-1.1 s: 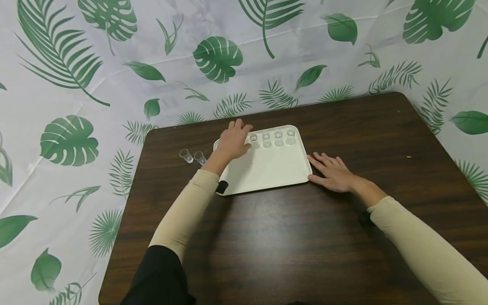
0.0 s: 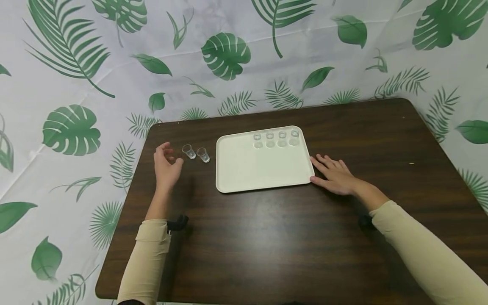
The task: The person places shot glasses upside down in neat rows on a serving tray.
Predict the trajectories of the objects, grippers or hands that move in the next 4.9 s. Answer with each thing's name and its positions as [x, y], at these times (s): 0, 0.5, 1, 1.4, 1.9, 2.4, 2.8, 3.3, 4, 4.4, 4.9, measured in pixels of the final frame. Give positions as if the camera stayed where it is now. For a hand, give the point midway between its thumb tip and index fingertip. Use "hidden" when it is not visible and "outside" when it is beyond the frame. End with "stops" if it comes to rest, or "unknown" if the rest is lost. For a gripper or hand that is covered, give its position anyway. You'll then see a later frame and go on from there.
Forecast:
clear shot glass: [189, 152] [189, 152] [189, 152] [187, 152] [169, 152] [159, 144] [177, 130] [218, 132] [238, 138] [244, 141] [246, 141]
left hand: [177, 152] [186, 155] [193, 152] [192, 152] [175, 150] [166, 143] [182, 129] [222, 133] [240, 141] [245, 143] [248, 142]

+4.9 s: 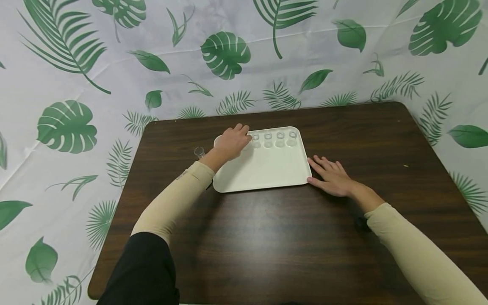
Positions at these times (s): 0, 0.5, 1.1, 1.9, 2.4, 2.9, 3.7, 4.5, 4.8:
clear shot glass: [200, 153] [200, 153] [200, 153] [200, 153] [200, 154] [199, 154] [197, 151] [207, 138] [216, 139]
left hand: [246, 142] [244, 138] [231, 131] [198, 148] [202, 152] [204, 155] [199, 153] [209, 139] [219, 139]

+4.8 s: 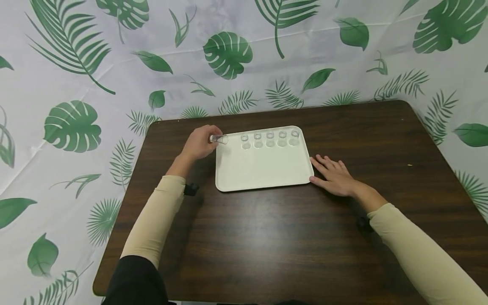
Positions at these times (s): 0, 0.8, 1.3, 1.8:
clear shot glass: [218, 139] [231, 141] stops
left hand: [221, 139] [231, 141] stops

